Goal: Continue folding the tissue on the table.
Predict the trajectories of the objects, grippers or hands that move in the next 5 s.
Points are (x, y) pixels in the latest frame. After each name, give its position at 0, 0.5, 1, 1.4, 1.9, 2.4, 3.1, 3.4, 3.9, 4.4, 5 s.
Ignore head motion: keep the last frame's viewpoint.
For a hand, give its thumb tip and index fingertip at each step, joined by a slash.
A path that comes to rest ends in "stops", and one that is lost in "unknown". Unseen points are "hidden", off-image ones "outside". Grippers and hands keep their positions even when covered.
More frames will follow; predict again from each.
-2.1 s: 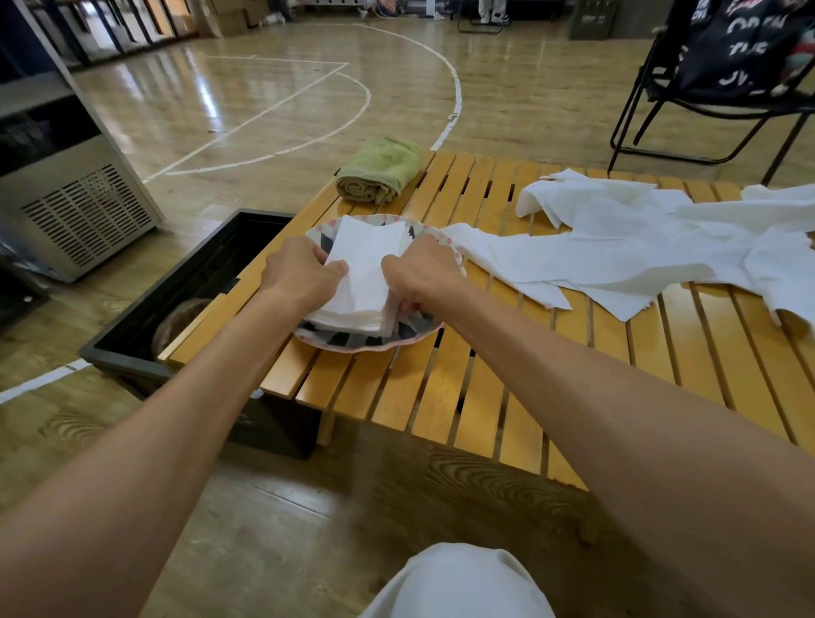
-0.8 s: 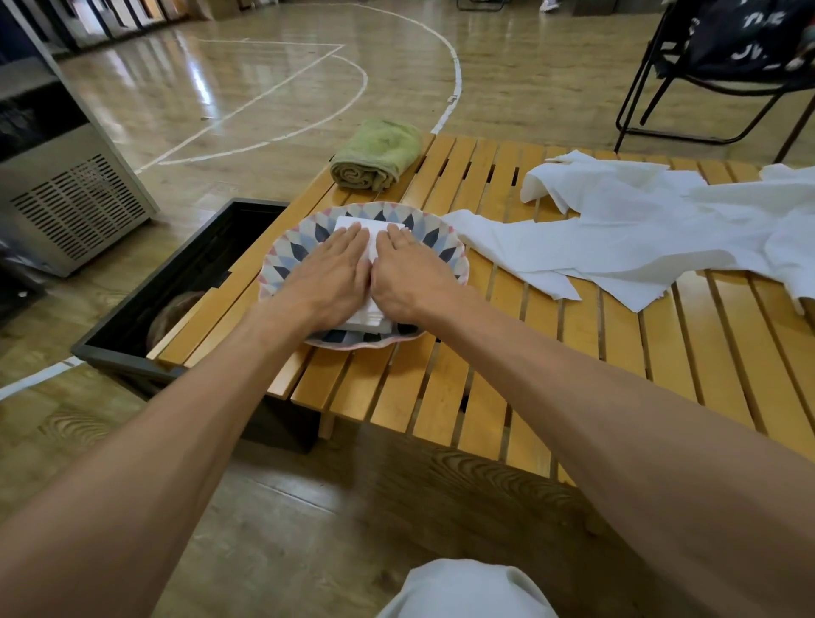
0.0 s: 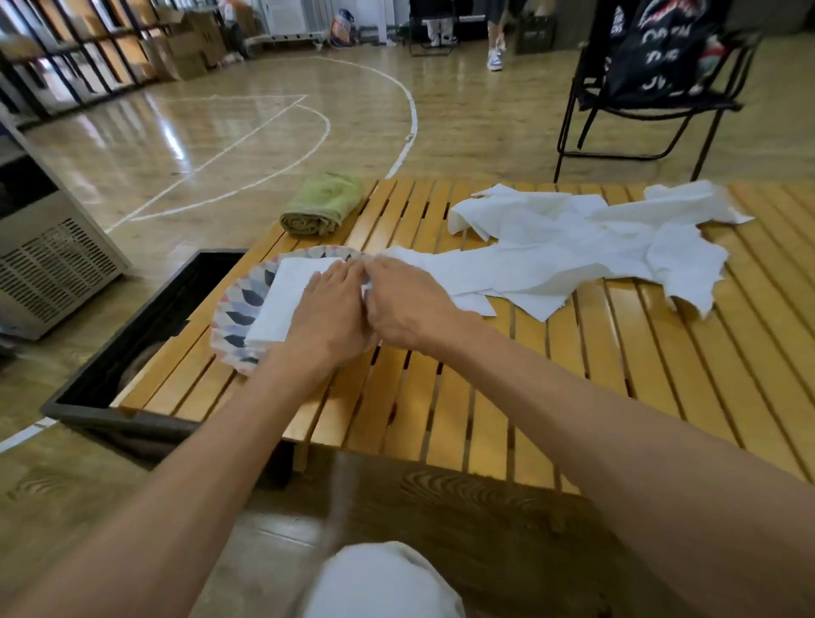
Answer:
white tissue: (592, 255) (592, 255) (638, 199) (641, 352) (616, 349) (674, 359) (689, 335) (699, 352) (638, 400) (625, 398) (680, 402)
white tissue: (478, 271) (478, 271) (478, 271) (478, 271) (478, 271) (478, 271) (478, 271) (478, 271) (478, 271) (478, 271) (568, 273)
left hand: (373, 322)/(369, 271) (562, 309)/(562, 284) (599, 222)/(610, 207) (593, 296)/(603, 281) (595, 330)/(608, 286) (559, 270)/(579, 285) (592, 315)/(597, 305) (585, 306)/(584, 306) (539, 352)/(538, 330) (562, 345)/(553, 315) (552, 291)/(572, 270)
right hand: (368, 299)/(366, 274) (602, 302)/(589, 280) (651, 237)/(669, 180) (677, 315)/(639, 357) (654, 341)/(640, 297) (716, 319)/(685, 308) (710, 314)/(729, 323) (717, 307)/(743, 327) (668, 373)/(679, 343) (624, 390)/(607, 369) (642, 364)/(628, 345)

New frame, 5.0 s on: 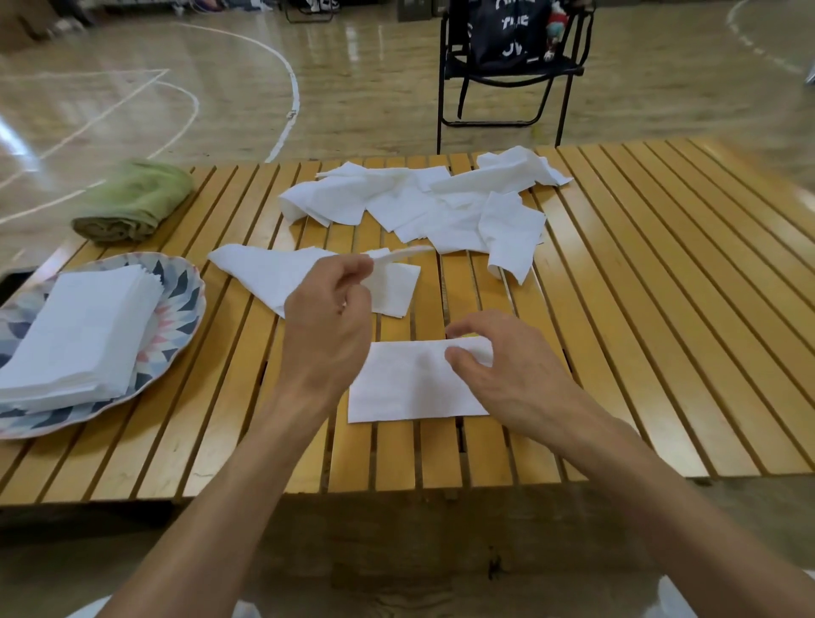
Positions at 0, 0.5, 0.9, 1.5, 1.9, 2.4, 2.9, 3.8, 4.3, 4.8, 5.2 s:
white tissue: (382, 256) (395, 328) (424, 348) (423, 374) (424, 380) (424, 397) (423, 393) (423, 393) (423, 393) (423, 393) hidden
white tissue: hidden (418, 306) (418, 306) (418, 306) (418, 306) (418, 306) (406, 320) (436, 292) (422, 338) (423, 387) (422, 389)
left hand: (348, 281)/(368, 255) (353, 268)/(346, 283) (375, 305)/(366, 269) (360, 334)/(360, 310) (359, 338)/(360, 309) (397, 368)/(408, 366) (362, 336)/(366, 314) (371, 296)/(389, 272) (372, 316)/(365, 303) (371, 378)/(365, 364) (370, 386)/(366, 370)
right hand: (446, 343)/(440, 323) (476, 308)/(459, 317) (480, 345)/(475, 335) (476, 337)/(476, 329) (483, 341)/(490, 322) (455, 366)/(446, 357) (464, 331)/(468, 304) (491, 293)/(485, 286) (482, 312)/(478, 307) (480, 351)/(486, 362) (475, 363)/(487, 371)

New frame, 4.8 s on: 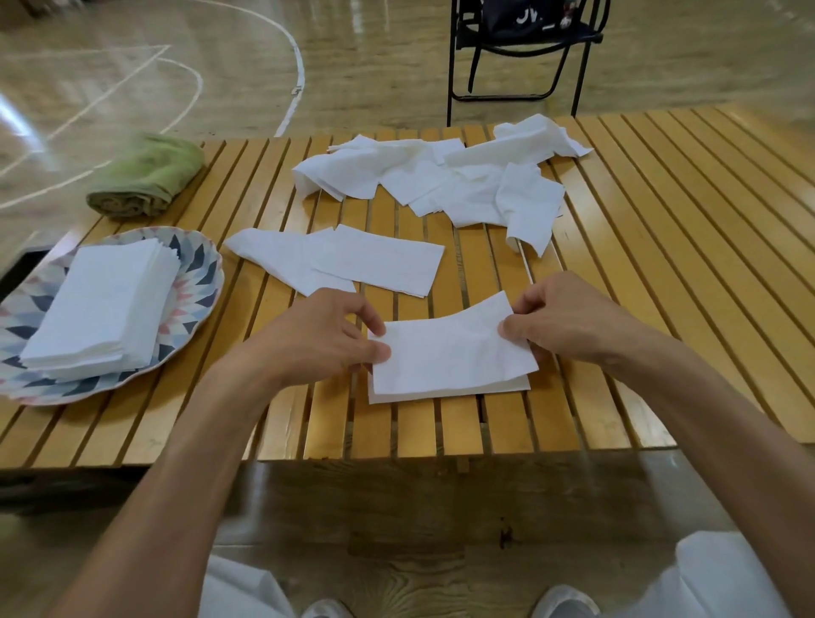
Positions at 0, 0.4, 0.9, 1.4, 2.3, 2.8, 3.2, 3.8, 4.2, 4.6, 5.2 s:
white tissue: (451, 350) (448, 354) (436, 359) (448, 354) (448, 354) (448, 354) (448, 354) (448, 354) hidden hidden hidden
white tissue: (379, 260) (379, 260) (379, 260) (379, 260) (458, 267) (451, 242) (451, 287) (448, 344) (439, 348) stops
white tissue: (283, 256) (283, 256) (283, 256) (283, 256) (283, 256) (283, 256) (283, 256) (283, 256) (283, 256) (283, 256) (391, 255)
left hand: (392, 348)/(386, 334) (390, 356)/(386, 341) (396, 340)/(404, 335) (387, 311)/(392, 288) (448, 313)/(483, 282) (406, 273)/(375, 223) (395, 280)/(402, 295) (398, 341)/(371, 374) (344, 306)/(339, 325) (364, 327)/(360, 312) (347, 236)/(336, 214)
right hand: (500, 322)/(506, 333) (495, 334)/(507, 342) (457, 347)/(451, 343) (452, 348)/(442, 337) (499, 294)/(492, 246) (507, 245)/(498, 226) (505, 281)/(509, 296) (494, 323)/(503, 328) (493, 309)/(519, 278) (458, 347)/(450, 330) (459, 275)/(469, 243)

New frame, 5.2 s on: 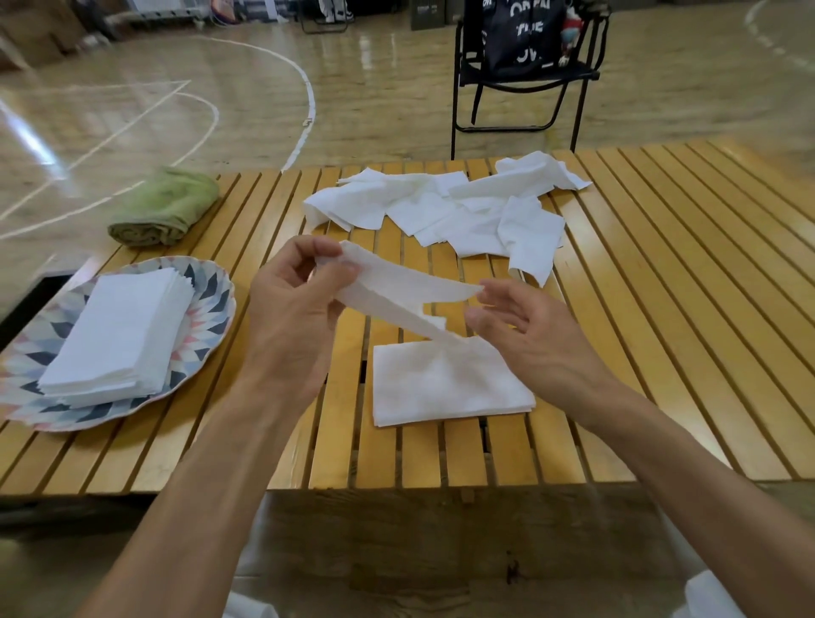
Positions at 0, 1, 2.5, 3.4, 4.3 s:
white tissue: (397, 292) (441, 337) (455, 332) (451, 372) (470, 374)
left hand: (355, 271)/(345, 251) (402, 289)/(407, 271) (389, 291)/(407, 313) (403, 354)/(401, 337) (444, 369)/(451, 336)
right hand: (463, 307)/(472, 276) (489, 285)/(471, 288) (518, 294)/(503, 302) (503, 350)/(500, 319) (512, 354)/(514, 319)

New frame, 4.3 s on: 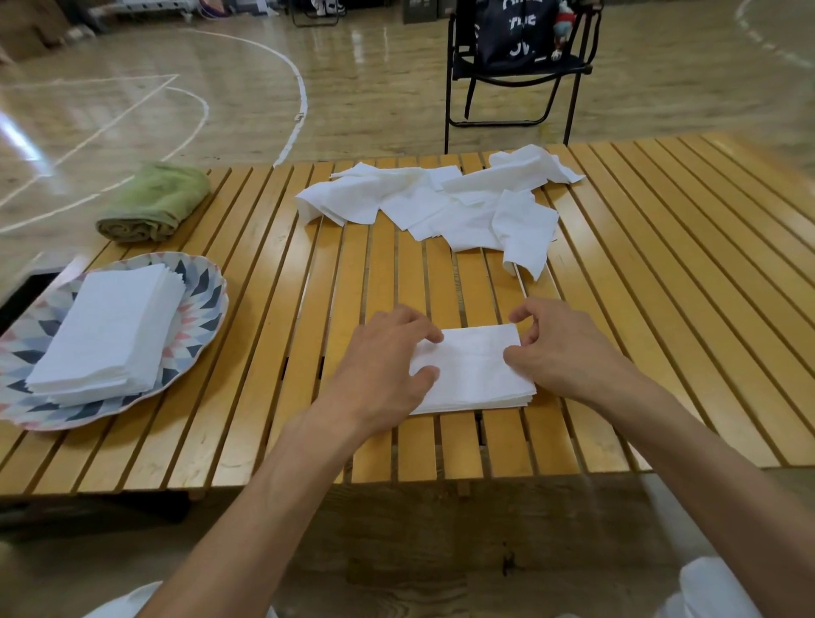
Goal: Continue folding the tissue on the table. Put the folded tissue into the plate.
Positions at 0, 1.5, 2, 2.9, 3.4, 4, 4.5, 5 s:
white tissue: (465, 367) (450, 387) (450, 387) (450, 387) hidden hidden hidden hidden
white tissue: (525, 231) (461, 305) (437, 321) (442, 356) (458, 360) hidden hidden hidden
stack of folded white tissues: hidden hidden hidden hidden hidden (450, 392) (446, 307) (415, 309)
left hand: (439, 362)/(446, 329) (431, 288)/(401, 291) (401, 307)/(383, 274) (395, 344)/(380, 301) (428, 373)/(426, 340) (441, 382)/(444, 316) (442, 300)/(427, 260) (393, 290)/(390, 282)
right hand: (507, 347)/(508, 312) (522, 272)/(543, 262) (469, 308)/(462, 307) (481, 353)/(504, 352) (484, 360)/(500, 329) (469, 363)/(463, 340) (445, 306)/(438, 272) (416, 300)/(406, 287)

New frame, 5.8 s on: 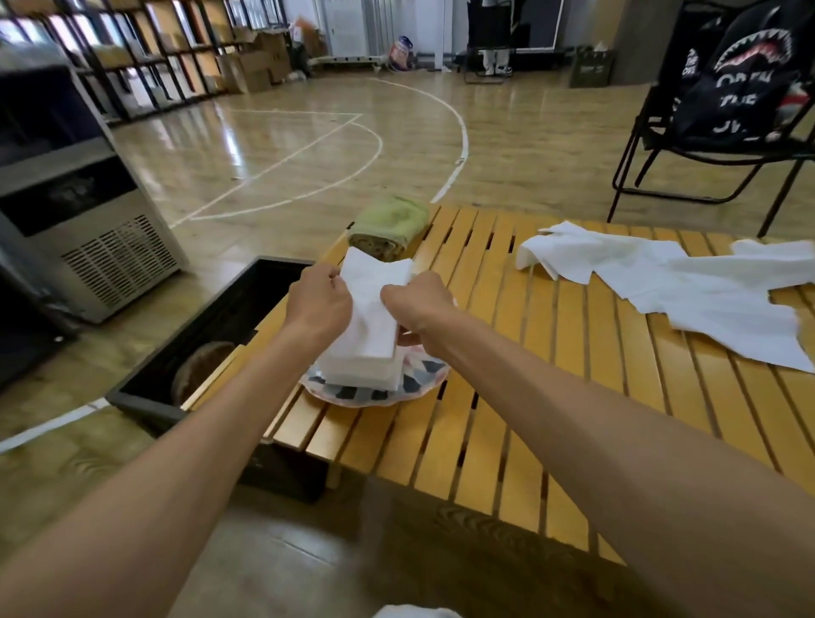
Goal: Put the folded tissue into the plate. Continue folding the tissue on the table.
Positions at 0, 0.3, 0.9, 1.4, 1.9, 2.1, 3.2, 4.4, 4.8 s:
stack of folded white tissues: (368, 306) (370, 316) (375, 323) stops
white tissue: (745, 325) (745, 325) (745, 325) (745, 325) (745, 325) (715, 315) (679, 462) (664, 455) (713, 414)
left hand: (329, 279)/(341, 294) (344, 289)/(348, 277) (378, 320)/(384, 288) (376, 328)/(371, 292) (630, 343)/(626, 314) (689, 327)/(681, 310) (646, 471)/(649, 447) (635, 418)/(628, 415) (684, 387)/(717, 390)
right hand: (391, 296)/(391, 297) (397, 299)/(399, 295) (376, 315)/(383, 286) (374, 332)/(389, 293) (635, 363)/(625, 331) (777, 336)/(784, 320) (777, 467)/(791, 462) (762, 467)/(753, 460) outside/(810, 419)

